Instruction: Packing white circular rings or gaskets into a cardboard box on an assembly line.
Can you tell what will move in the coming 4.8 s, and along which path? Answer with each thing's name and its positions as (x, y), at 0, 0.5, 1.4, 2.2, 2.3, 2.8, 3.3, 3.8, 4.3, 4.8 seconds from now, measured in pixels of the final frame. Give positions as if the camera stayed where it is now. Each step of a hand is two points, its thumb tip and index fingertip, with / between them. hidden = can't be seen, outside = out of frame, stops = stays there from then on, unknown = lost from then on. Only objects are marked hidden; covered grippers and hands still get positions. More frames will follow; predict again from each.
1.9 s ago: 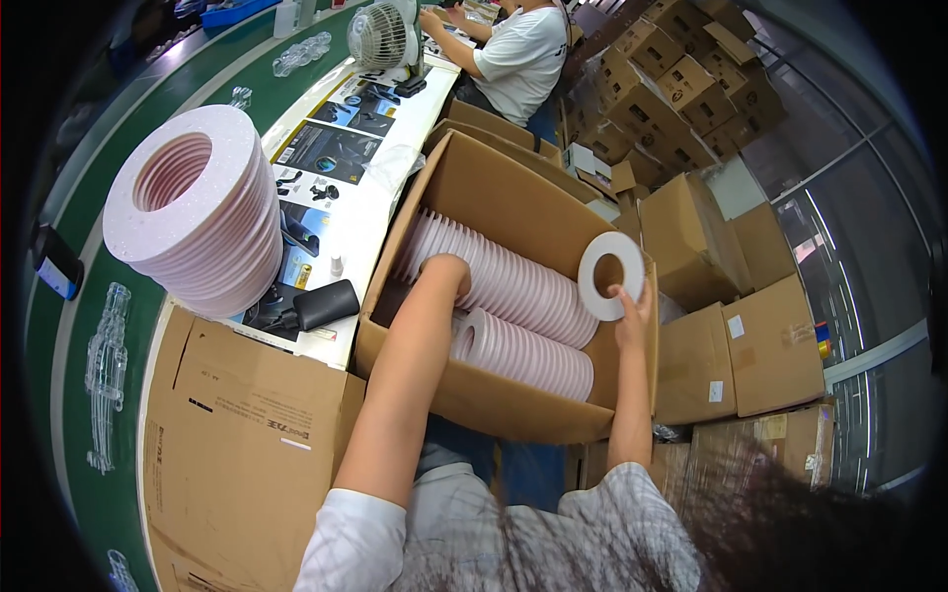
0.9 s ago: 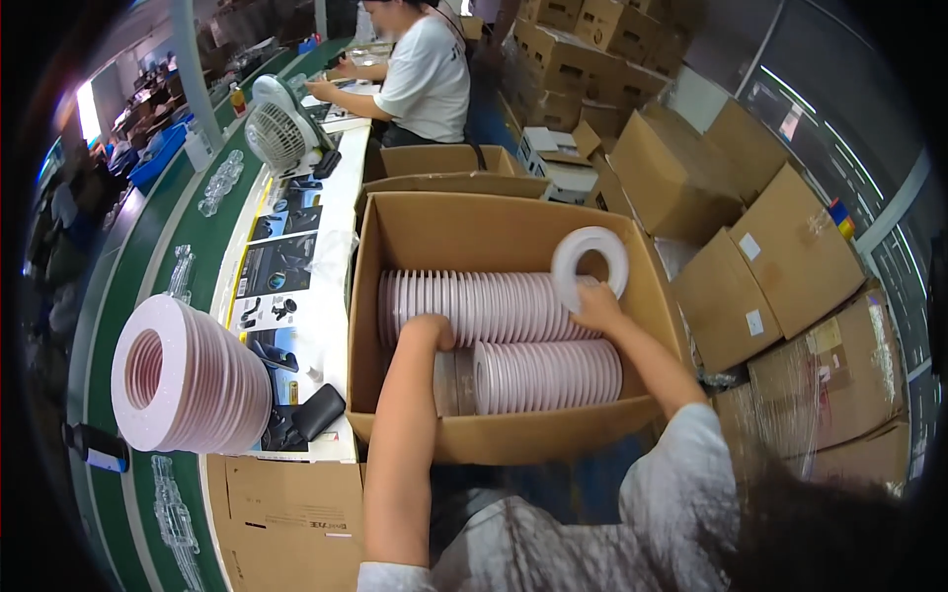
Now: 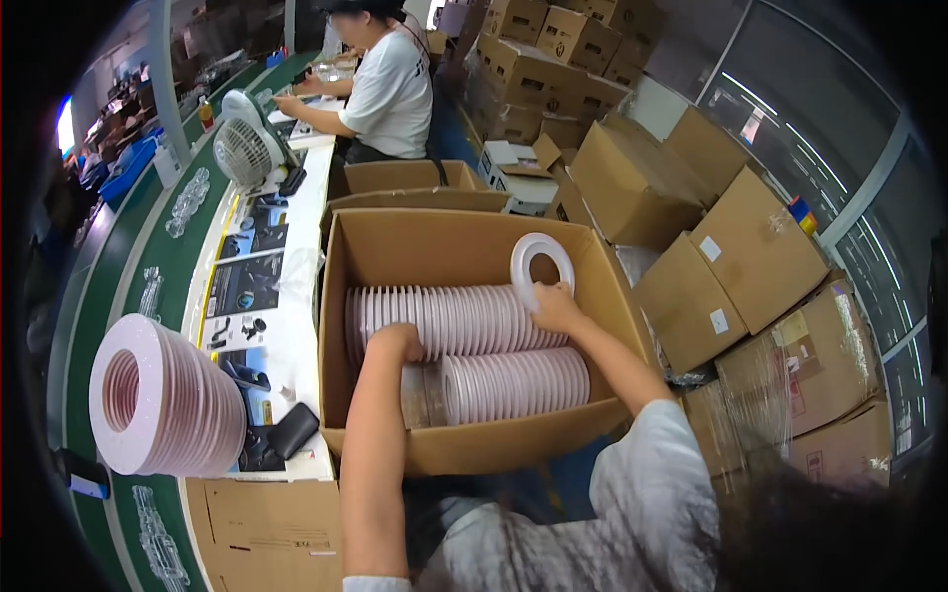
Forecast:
white plastic ring: (542, 272) (528, 305) (110, 379) (122, 387) stops
white plastic ring: hidden hidden hidden hidden hidden (454, 392) (459, 383) (470, 296) (484, 287) (490, 293)
left hand: (411, 353)/(406, 350) (424, 354)/(417, 353) (405, 356)/(405, 357) (389, 359)/(384, 359) (396, 364)/(390, 362) (395, 359)/(391, 359) (399, 362)/(397, 363) (403, 354)/(403, 358) (406, 354)/(406, 358) (412, 349)/(411, 354)
right hand: (536, 318)/(535, 309) (530, 331)/(529, 319) (113, 329)/(143, 274) (395, 246)/(390, 236) (449, 306)/(447, 267) (450, 362)/(455, 355) (458, 364)/(460, 356) (498, 287)/(504, 283) (489, 281)/(491, 258) (493, 282)/(509, 248)

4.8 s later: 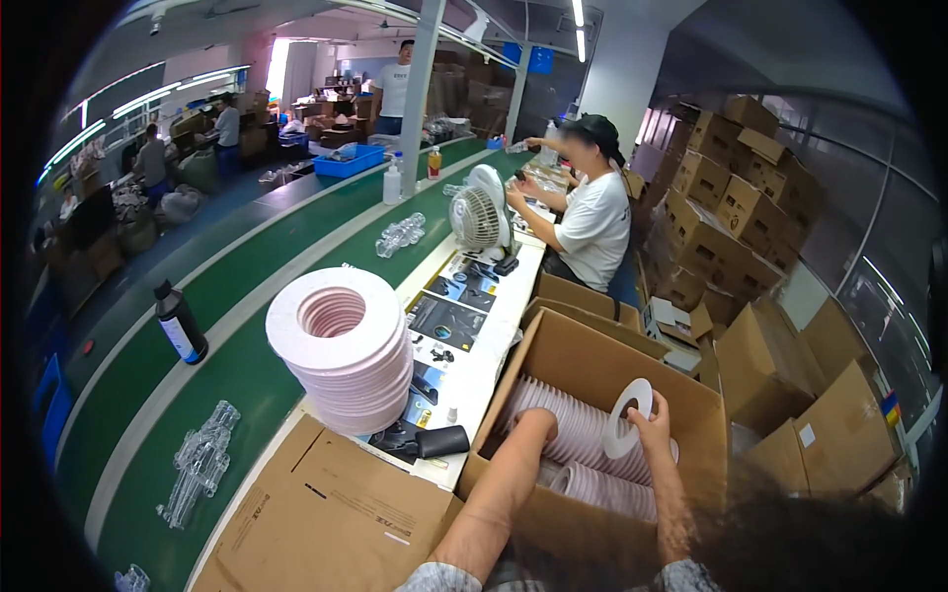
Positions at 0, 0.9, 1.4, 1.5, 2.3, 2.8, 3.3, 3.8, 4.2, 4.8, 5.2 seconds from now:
white plastic ring: (628, 417) (642, 407) (653, 435) (648, 434) (658, 454) (652, 449) (643, 381) (342, 277) (334, 295) (330, 309) (326, 310)
left hand: (539, 439)/(535, 443) (549, 442)/(538, 444) (548, 443)/(541, 447) (549, 443)/(542, 447) (551, 443)/(542, 446) (552, 444)/(547, 444) (553, 450)/(551, 449) (586, 385)/(589, 373) (585, 386)/(583, 368) (573, 383)/(570, 371) (605, 431)/(603, 424)
right hand: (635, 409)/(655, 388) (652, 408)/(650, 406) (655, 420)/(653, 418) (654, 424)/(653, 427) (658, 468)/(659, 460) (647, 465)/(648, 459) (639, 399)/(635, 394) (405, 241)/(392, 255) (380, 266)/(381, 272) (379, 355)/(347, 308) (380, 372)/(340, 336)

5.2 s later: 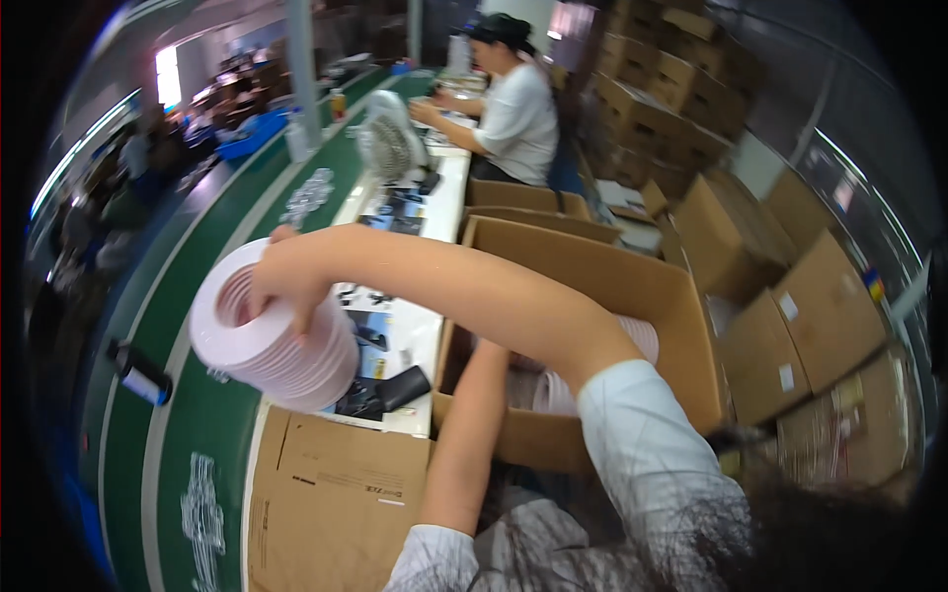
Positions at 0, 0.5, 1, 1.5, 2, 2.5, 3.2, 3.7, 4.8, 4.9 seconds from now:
white plastic ring: hidden hidden (542, 401) (553, 373) (596, 342) (637, 267) (583, 298) (614, 296) (610, 312) (608, 341)
left hand: (572, 333)/(568, 325) (525, 359)/(517, 357) (520, 354)/(510, 356) (514, 356)/(513, 356) (527, 358)/(518, 358) (523, 354)/(517, 358) (523, 356)/(511, 358) (526, 354)/(516, 357) (529, 356)/(524, 361) (530, 356)/(525, 362)
right hand: (310, 344)/(263, 322) (513, 251)/(518, 237) (545, 379)/(545, 373) (564, 350)/(559, 335) (612, 337)/(612, 320) (647, 297)/(650, 278) (585, 345)/(586, 325) (629, 300)/(610, 298) (636, 311)/(647, 289) (632, 329)/(625, 319)

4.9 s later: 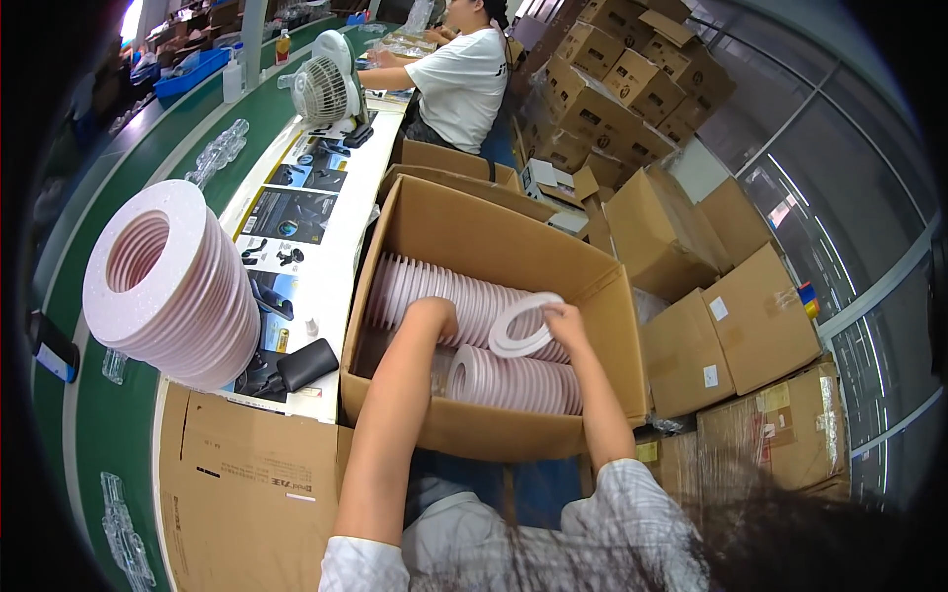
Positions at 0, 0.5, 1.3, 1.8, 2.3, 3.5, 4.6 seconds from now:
white plastic ring: (527, 324) (515, 342) (570, 294) (584, 285) (559, 302) (138, 228) (138, 256)
left hand: (445, 335)/(439, 341) (445, 331)/(440, 335) (448, 330)/(445, 332) (448, 344)/(442, 339) (447, 340)/(438, 340) (466, 273)/(461, 260) (407, 350)/(393, 347)
right hand: (553, 314)/(547, 304) (543, 351)/(535, 333) (575, 299)/(576, 294) (559, 318)/(565, 311) (539, 331)/(544, 324) (164, 147)/(167, 186) (390, 387)/(412, 395)

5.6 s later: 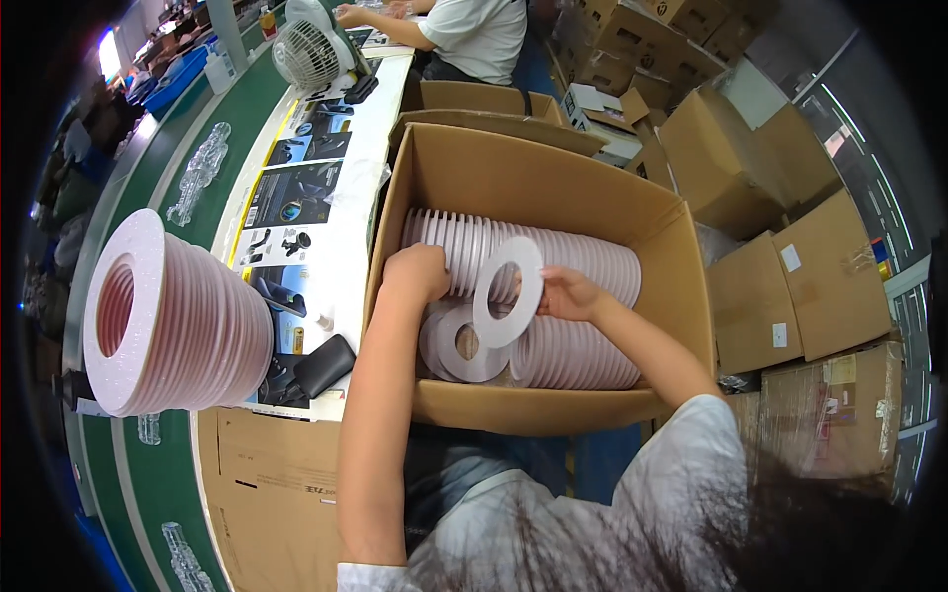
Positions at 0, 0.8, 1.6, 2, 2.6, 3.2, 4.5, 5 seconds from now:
white plastic ring: (508, 292) (639, 224) (620, 250) (619, 268) (577, 177) (98, 278) (105, 310) (105, 310)
left hand: (440, 278)/(432, 274) (447, 287)/(443, 279) (458, 295)/(450, 290) (453, 291)/(446, 284) (442, 297)/(439, 294) (435, 252)/(431, 246) (429, 318)/(426, 317) (435, 310)/(430, 308)
right hand: (542, 272)/(519, 284) (637, 221)/(639, 220) (617, 287)/(616, 270) (622, 285)/(617, 271) (564, 221)/(563, 211) (109, 196)/(124, 204) (470, 266)/(470, 270) (445, 350)/(432, 354)

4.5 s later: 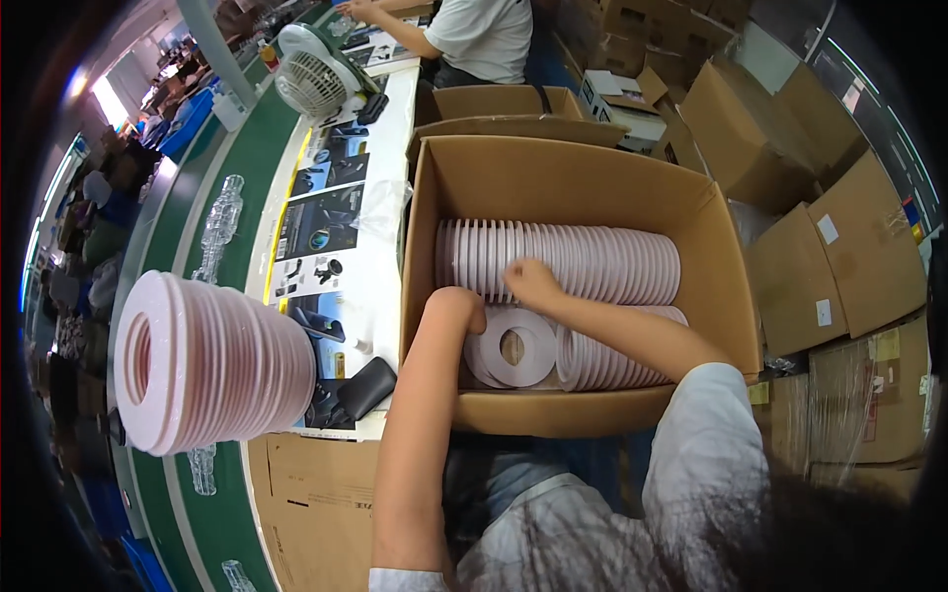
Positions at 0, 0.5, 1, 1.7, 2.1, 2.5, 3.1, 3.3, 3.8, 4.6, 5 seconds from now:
white plastic ring: (514, 346) (516, 354) (506, 353) (637, 221) (607, 241) (633, 241) (686, 231) (674, 225) (464, 89) (131, 359) (118, 393)
left hand: (467, 330)/(464, 328) (472, 321)/(467, 319) (470, 309)/(464, 308) (470, 301)/(468, 294) (470, 303)/(466, 297) (477, 310)/(475, 303) (488, 312)/(477, 308) (481, 306)/(478, 303) (481, 300)/(473, 291) (477, 236)/(460, 206) (492, 240)/(471, 202)
right hand: (502, 273)/(503, 277) (488, 357)/(475, 362) (487, 361)/(478, 361) (652, 224)/(652, 219) (627, 270)/(624, 260) (647, 276)/(638, 260) (660, 276)/(661, 265) (655, 274)/(655, 263) (535, 56)/(503, 75) (137, 271)/(168, 247) (235, 388)/(166, 356)

